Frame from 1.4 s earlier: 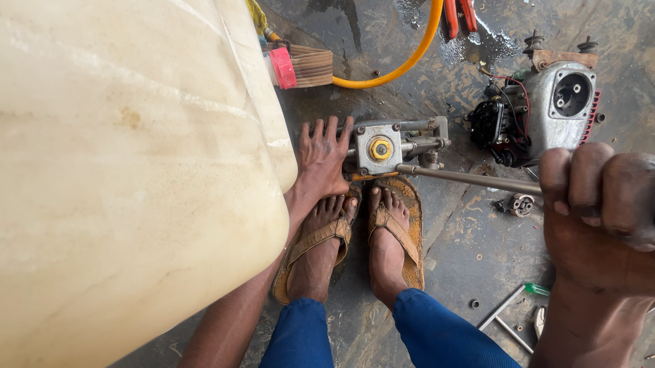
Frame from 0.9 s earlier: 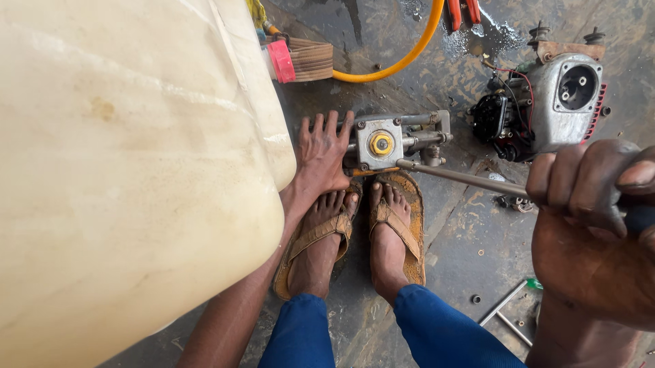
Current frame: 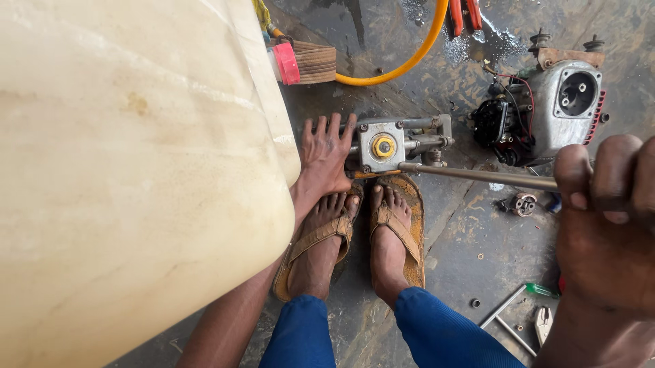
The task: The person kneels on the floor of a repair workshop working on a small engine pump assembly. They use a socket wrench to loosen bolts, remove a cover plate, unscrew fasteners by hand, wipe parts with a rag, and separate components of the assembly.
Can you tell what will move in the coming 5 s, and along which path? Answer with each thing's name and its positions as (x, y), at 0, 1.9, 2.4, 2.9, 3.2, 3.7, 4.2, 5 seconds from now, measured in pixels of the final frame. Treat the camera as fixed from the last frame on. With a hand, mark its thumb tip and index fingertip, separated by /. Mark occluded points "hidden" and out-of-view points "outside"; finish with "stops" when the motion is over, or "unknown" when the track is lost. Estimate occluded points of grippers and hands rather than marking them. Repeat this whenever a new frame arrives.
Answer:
blue T-handle socket wrench: (527, 181) (580, 195) (581, 185) (604, 218) (617, 182) (591, 140) (481, 121) (629, 35)
left hand: (345, 178)/(350, 112) (334, 190)/(354, 114) (337, 192)/(354, 117) (342, 194)/(355, 118) (338, 183)/(352, 114) (346, 177)/(357, 111) (340, 174)/(353, 110) (339, 175)/(354, 108)
right hand: outside/(654, 239) (653, 202)/outside (654, 224)/outside outside outside outside/(653, 231) outside/(588, 158) (565, 60)/outside

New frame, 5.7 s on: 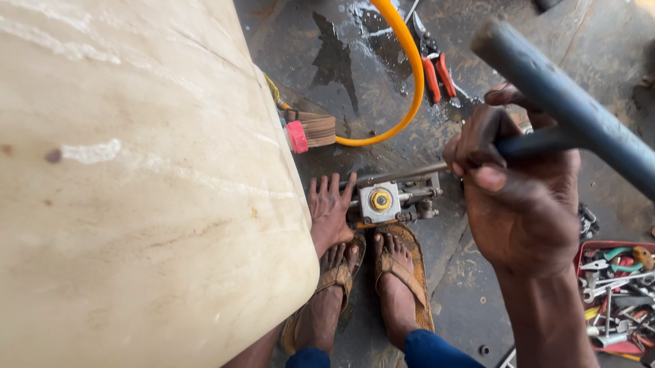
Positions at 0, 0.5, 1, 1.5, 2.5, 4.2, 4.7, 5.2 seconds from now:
blue T-handle socket wrench: (512, 147) (462, 152) (484, 159) (461, 176) (483, 175) outside (515, 301) (468, 291)
metal pump assembly with yellow cap: (387, 199) (387, 199) (387, 199) (393, 212) (394, 217) (377, 213) stops
left hand: (343, 229)/(351, 171) (341, 227)/(356, 169) (343, 230)/(355, 172) (340, 225)/(370, 176) (347, 215)/(390, 169) (361, 224)/(391, 166) (379, 221)/(411, 165) (377, 223)/(410, 167)
right hand: (527, 168)/(473, 141) (516, 200)/(445, 122) (528, 161)/(507, 116) (476, 165)/(482, 131) (516, 160)/(500, 152) outside (530, 256)/(523, 263) (587, 215)/(640, 202)

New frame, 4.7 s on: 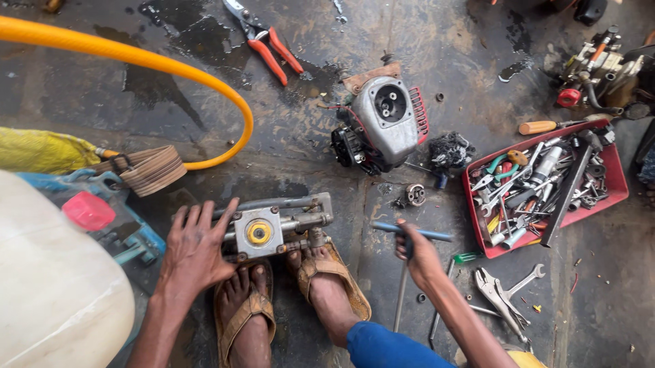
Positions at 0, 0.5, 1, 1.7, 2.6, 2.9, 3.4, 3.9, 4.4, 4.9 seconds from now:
blue T-handle socket wrench: (405, 268) (366, 275) stops
dark gray rag: (448, 152) (448, 152) (410, 182) (287, 232) (254, 204) (260, 222) (277, 228) (250, 235) (262, 222) (310, 219)
left hand: (228, 266)/(236, 193) (231, 266)/(239, 193) (211, 275)/(213, 205) (203, 274)/(201, 211) (213, 269)/(204, 208) (209, 272)/(207, 208) (210, 270)/(210, 208) (216, 268)/(204, 209) (215, 273)/(204, 213) (209, 274)/(203, 213)
right hand: (402, 222)/(400, 230) (435, 164)/(469, 136) (387, 200)/(391, 177) (267, 260)/(276, 241) (238, 244)/(225, 213) (258, 259)/(233, 234) (269, 289)/(239, 273) (225, 270)/(206, 240) (238, 252)/(232, 231) (266, 249)/(267, 221)

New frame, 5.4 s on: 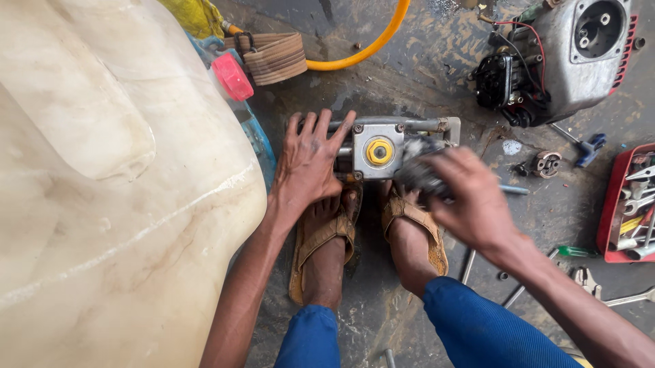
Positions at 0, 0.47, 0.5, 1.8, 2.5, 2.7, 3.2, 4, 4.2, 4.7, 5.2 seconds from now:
dark gray rag: (422, 170) (382, 148) (381, 147) (385, 166) (376, 169) (380, 165) (478, 164) (439, 146) (519, 108) (422, 158) (444, 145)
metal pump assembly with yellow cap: (386, 149) (386, 149) (386, 149) (386, 149) (386, 149) (386, 149) (386, 149) (386, 149) (386, 149) (427, 145) (453, 126)
left hand: (331, 180)/(350, 109) (339, 180)/(351, 109) (340, 181)/(351, 109) (334, 182)/(346, 112) (331, 181)/(344, 111) (335, 183)/(344, 111) (329, 181)/(344, 111) (338, 183)/(354, 109) (337, 180)/(357, 109) (339, 179)/(363, 108) (354, 156)/(383, 92)
right hand: (441, 194)/(427, 160) (393, 167)/(387, 134) (395, 166)/(389, 133) (385, 188)/(391, 148) (379, 188)/(372, 144) (392, 193)/(385, 150) (462, 159)/(465, 149) (432, 156)/(444, 129) (463, 140)/(477, 115) (427, 174)/(427, 135) (451, 156)/(442, 132)

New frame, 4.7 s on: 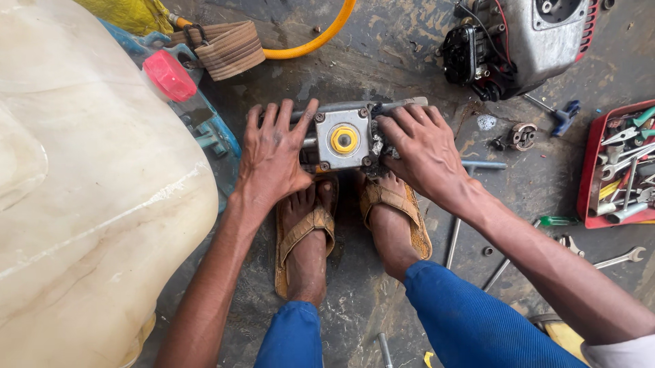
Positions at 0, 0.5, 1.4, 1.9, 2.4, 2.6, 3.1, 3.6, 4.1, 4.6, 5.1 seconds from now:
dark gray rag: (381, 145) (402, 129) (399, 111) (423, 115) (528, 55) (483, 65) (399, 76) (385, 117) (353, 128) (348, 125) (320, 93)
metal pump assembly with yellow cap: (350, 138) (370, 122) (360, 127) (357, 127) (354, 103) (346, 98) (334, 92) (336, 93) (332, 99) (319, 95) (305, 79)
left hand: (298, 174)/(313, 98) (312, 148)/(333, 79) (311, 162)/(331, 81) (332, 163)/(345, 85) (339, 150)/(321, 93) (330, 143)/(317, 85) (319, 129)/(301, 72) (301, 134)/(284, 80) (298, 145)/(280, 92) (290, 143)/(270, 94) (289, 135)/(268, 93)
right hand: (388, 161)/(382, 120) (410, 140)/(398, 115) (404, 140)/(396, 106) (426, 136)/(426, 99) (508, 67)/(553, 29) (472, 89)/(501, 50) (407, 99)/(390, 79) (368, 125)/(366, 101) (366, 140)/(339, 114) (342, 135)/(332, 108) (339, 101)/(324, 80)

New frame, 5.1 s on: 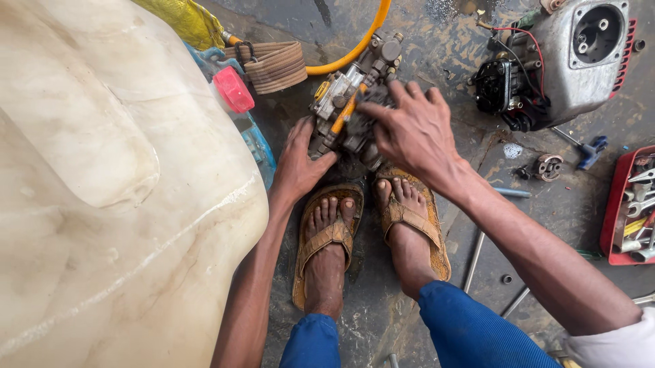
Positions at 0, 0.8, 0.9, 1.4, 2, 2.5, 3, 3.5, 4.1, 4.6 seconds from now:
dark gray rag: (370, 114) (399, 141) (406, 133) (403, 131) (405, 141) (448, 104) (386, 139) (393, 131) (407, 124) (361, 135)
metal pump assembly with yellow cap: (351, 100) (365, 104) (367, 105) (366, 105) (362, 118) (337, 108) stops
left hand: (336, 151)/(320, 111) (358, 147)/(343, 89) (360, 142)/(344, 85) (366, 139)/(359, 88) (344, 159)/(316, 117) (321, 150)/(306, 117) (322, 151)/(308, 126) (321, 152)/(306, 122) stops
right hand: (388, 124)/(375, 103) (400, 159)/(424, 92) (409, 152)/(421, 97) (411, 136)/(447, 85) (403, 127)/(426, 89) (455, 81)/(477, 60) (370, 178)/(371, 147) (375, 152)/(387, 129) (411, 122)/(417, 105) (366, 162)/(353, 130)

